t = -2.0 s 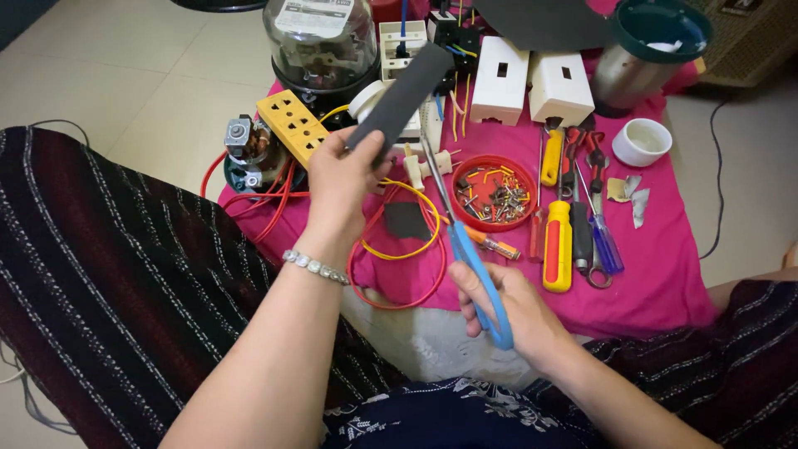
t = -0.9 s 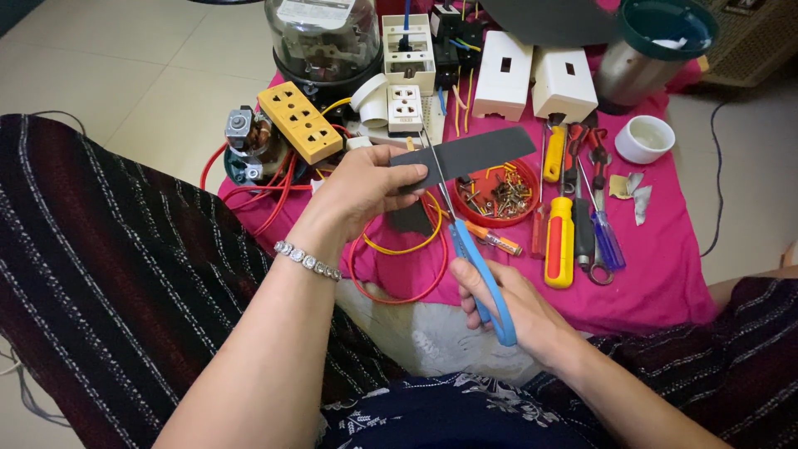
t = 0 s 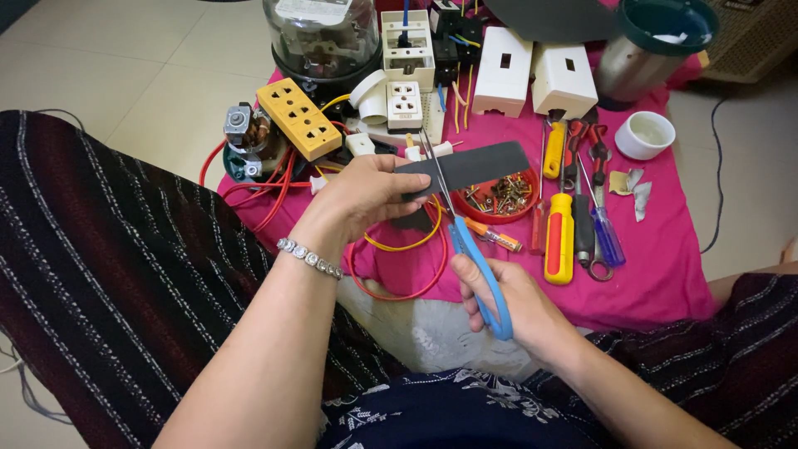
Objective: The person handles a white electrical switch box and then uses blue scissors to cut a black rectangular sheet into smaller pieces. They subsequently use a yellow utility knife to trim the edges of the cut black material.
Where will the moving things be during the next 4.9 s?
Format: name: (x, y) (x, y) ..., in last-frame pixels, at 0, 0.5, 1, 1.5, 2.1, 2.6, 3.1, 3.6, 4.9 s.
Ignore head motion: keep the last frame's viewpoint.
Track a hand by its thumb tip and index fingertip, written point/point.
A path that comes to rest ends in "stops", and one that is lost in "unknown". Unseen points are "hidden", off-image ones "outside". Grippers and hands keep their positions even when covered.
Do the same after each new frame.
blue-handled scissors: (465, 238) (473, 237) (476, 227) (486, 221) (457, 245) (461, 247) (458, 245) (458, 245) (614, 194)
black sandpaper piece: (461, 168) (470, 197) (470, 197) (466, 196) (406, 127) (432, 171) (430, 170) (433, 182) (450, 182)
small black sandpaper square: hidden (400, 189) (410, 203) (410, 207) stops
left hand: (428, 179)/(423, 172) (403, 185)/(402, 172) (401, 205)/(390, 192) (463, 214)/(431, 211) (397, 146)/(385, 135) (413, 187)/(413, 175) (412, 186)/(411, 176) (416, 196)/(414, 189) (450, 196)/(437, 182)
right hand: (457, 255)/(467, 297) (465, 242)/(470, 289) (470, 240)/(472, 286) (474, 231)/(476, 278) (451, 263)/(454, 302) (451, 261)/(456, 301) (451, 262)/(465, 302) (450, 264)/(467, 305) (612, 202)/(641, 228)

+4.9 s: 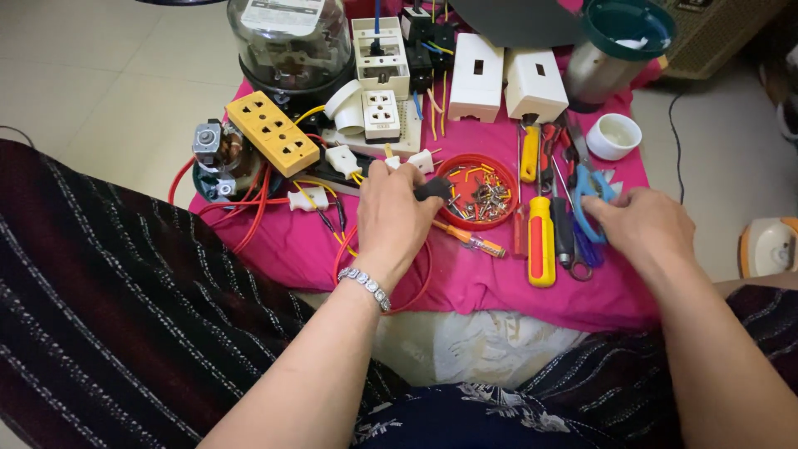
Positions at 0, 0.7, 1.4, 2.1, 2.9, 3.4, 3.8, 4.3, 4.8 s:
black sandpaper piece: (433, 190) (377, 181) (397, 219) (408, 215) (409, 210) (475, 165) (451, 152) (440, 148) (431, 170)
yellow and black power strip: (272, 132) (272, 132) (272, 132) (275, 130) (331, 124) (387, 148) (419, 182) (419, 185) (420, 190)
left hand: (434, 203)/(420, 190) (387, 194)/(370, 183) (395, 246)/(379, 220) (297, 142)/(296, 163) (296, 131)/(307, 140) (403, 186)/(368, 145) (436, 215)/(408, 172) (433, 220)/(412, 181) (425, 223)/(411, 185)
right hand: (587, 201)/(615, 225) (446, 220)/(434, 210) (422, 235)/(428, 209) (433, 212)/(431, 204) (426, 222)/(427, 201) (469, 183)/(481, 172) (459, 165)/(450, 146) (441, 160)/(438, 146) (437, 185)/(433, 179)

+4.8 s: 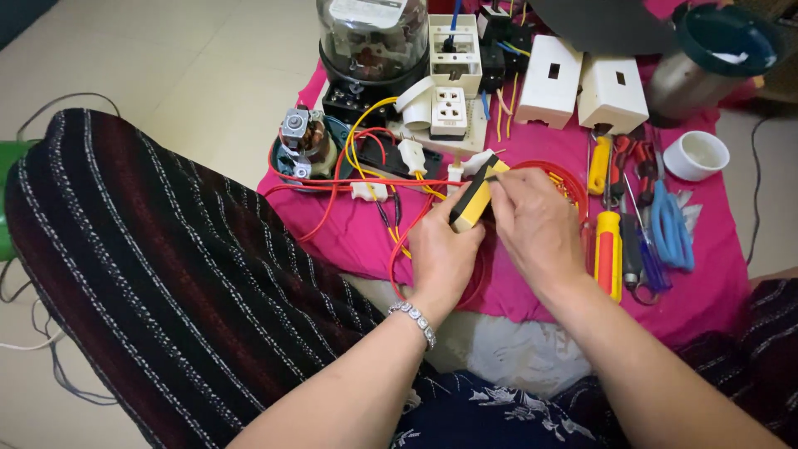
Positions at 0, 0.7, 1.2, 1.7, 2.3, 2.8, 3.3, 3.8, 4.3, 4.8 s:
black sandpaper piece: (491, 175) (481, 176) (499, 162) (487, 179) (500, 169) (491, 181) (484, 181) (496, 170) (495, 174) (483, 192)
right hand: (497, 190)/(491, 184) (485, 190)/(483, 188) (498, 174)/(500, 172) (489, 194)/(487, 190) (502, 182)/(503, 185) (494, 192)/(497, 201) (488, 193)/(487, 195) (502, 181)/(498, 185) (500, 186)/(495, 191) (486, 203)/(484, 204)

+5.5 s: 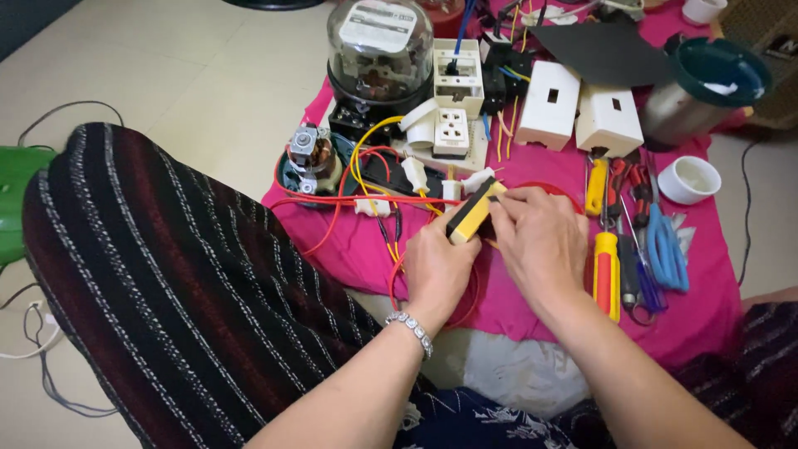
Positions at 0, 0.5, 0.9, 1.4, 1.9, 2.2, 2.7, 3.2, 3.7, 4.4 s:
black sandpaper piece: (494, 198) (491, 190) (498, 190) (496, 191) (481, 206) (481, 202) (489, 191) (493, 196) (477, 211) (488, 198)
right hand: (494, 208)/(492, 208) (492, 199)/(488, 201) (500, 198)/(494, 200) (498, 201)/(492, 199) (485, 217)/(480, 213) (484, 210)/(483, 210) (491, 201)/(489, 203) (498, 203)/(496, 204) (481, 221)/(477, 226) (494, 210)/(493, 209)

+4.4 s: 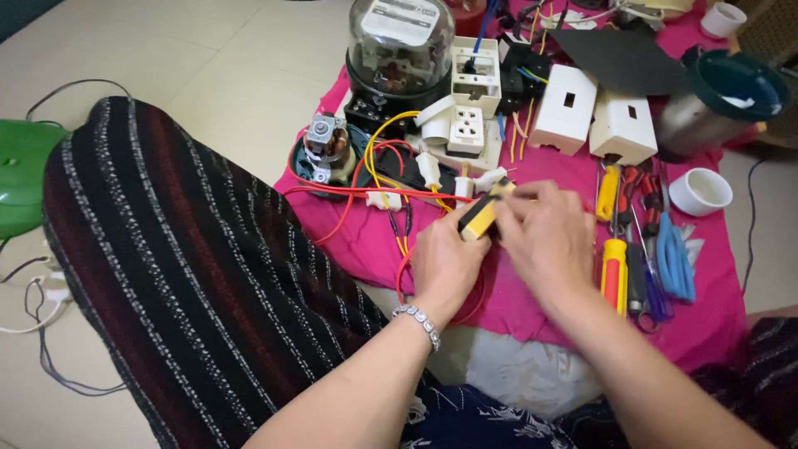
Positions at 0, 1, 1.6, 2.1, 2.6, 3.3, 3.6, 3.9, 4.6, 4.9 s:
black sandpaper piece: (496, 196) (503, 192) (475, 212) (497, 190) (504, 187) (504, 191) (480, 206) (486, 197) (533, 180) (510, 184)
left hand: (484, 240)/(479, 207) (481, 236)/(475, 208) (475, 220)/(470, 204) (479, 234)/(473, 207) stops
right hand: (502, 207)/(501, 207) (506, 202)/(504, 203) (478, 222)/(475, 225) (504, 199)/(504, 206) (509, 192)/(508, 194) (508, 201)/(506, 200) (486, 217)/(482, 219) (488, 206)/(489, 212) (548, 171)/(544, 177) (520, 197)/(508, 189)

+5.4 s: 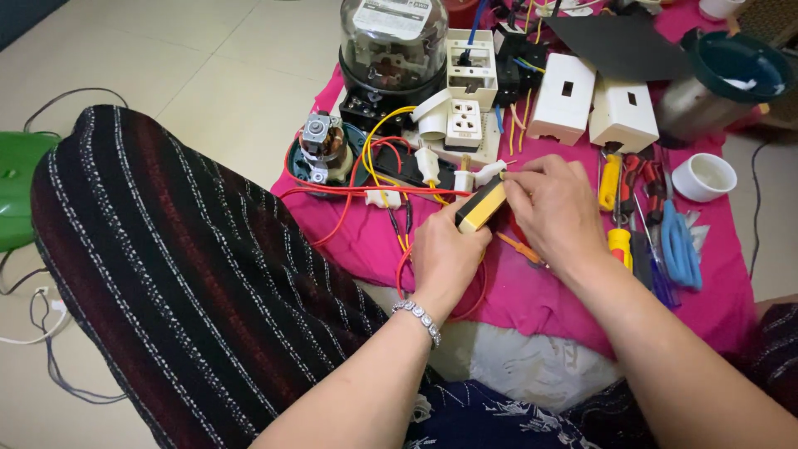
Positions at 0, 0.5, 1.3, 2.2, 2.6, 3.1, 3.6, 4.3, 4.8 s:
right hand: (508, 188)/(504, 181) (480, 206)/(477, 203) (501, 202)/(504, 209) (491, 204)/(492, 215) (490, 196)/(492, 206) (505, 177)/(509, 187) (537, 169)/(531, 182) (528, 191)/(512, 184) (515, 191)/(505, 191)

